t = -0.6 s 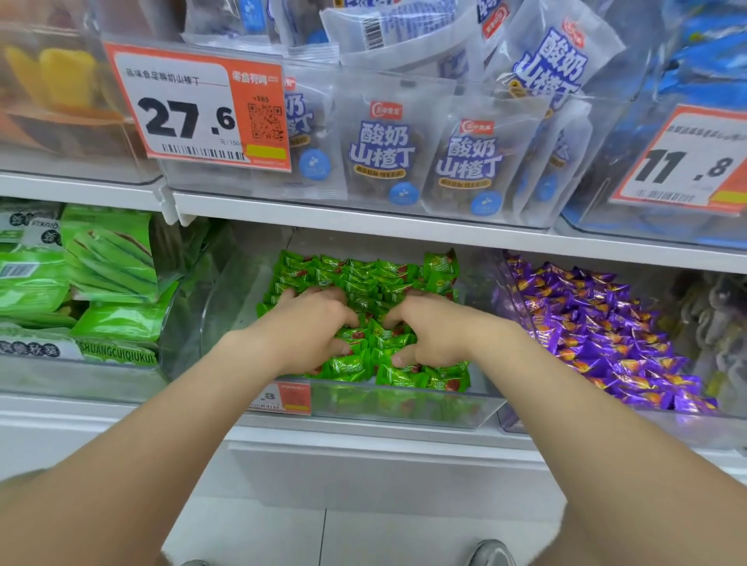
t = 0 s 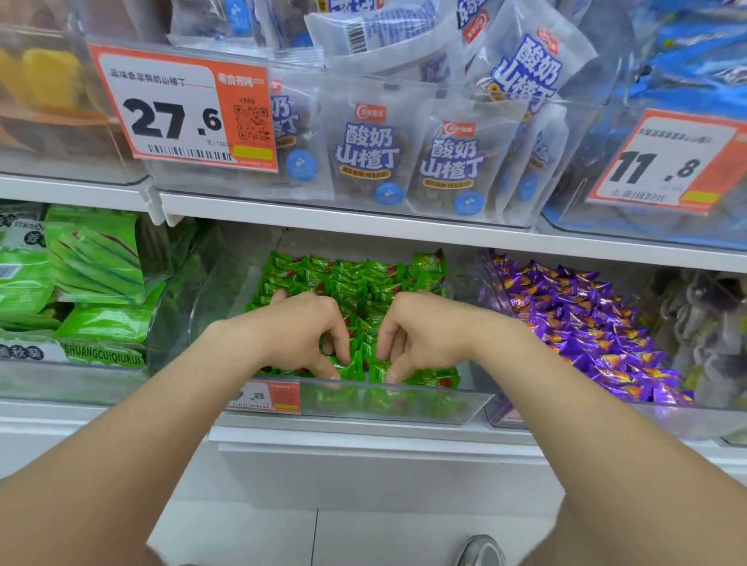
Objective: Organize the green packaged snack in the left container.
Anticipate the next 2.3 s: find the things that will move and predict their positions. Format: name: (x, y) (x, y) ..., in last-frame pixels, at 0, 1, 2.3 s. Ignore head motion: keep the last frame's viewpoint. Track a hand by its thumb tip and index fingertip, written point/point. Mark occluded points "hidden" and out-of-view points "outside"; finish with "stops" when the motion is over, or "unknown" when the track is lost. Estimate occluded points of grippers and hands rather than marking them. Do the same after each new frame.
bunch of small green snack packets: (362, 352) (400, 355) (382, 330)
left hand: (347, 381)/(349, 358) (387, 380)/(385, 365) (362, 319)/(368, 329)
right hand: (391, 387)/(385, 361) (452, 387)/(441, 370) (399, 307)/(400, 322)

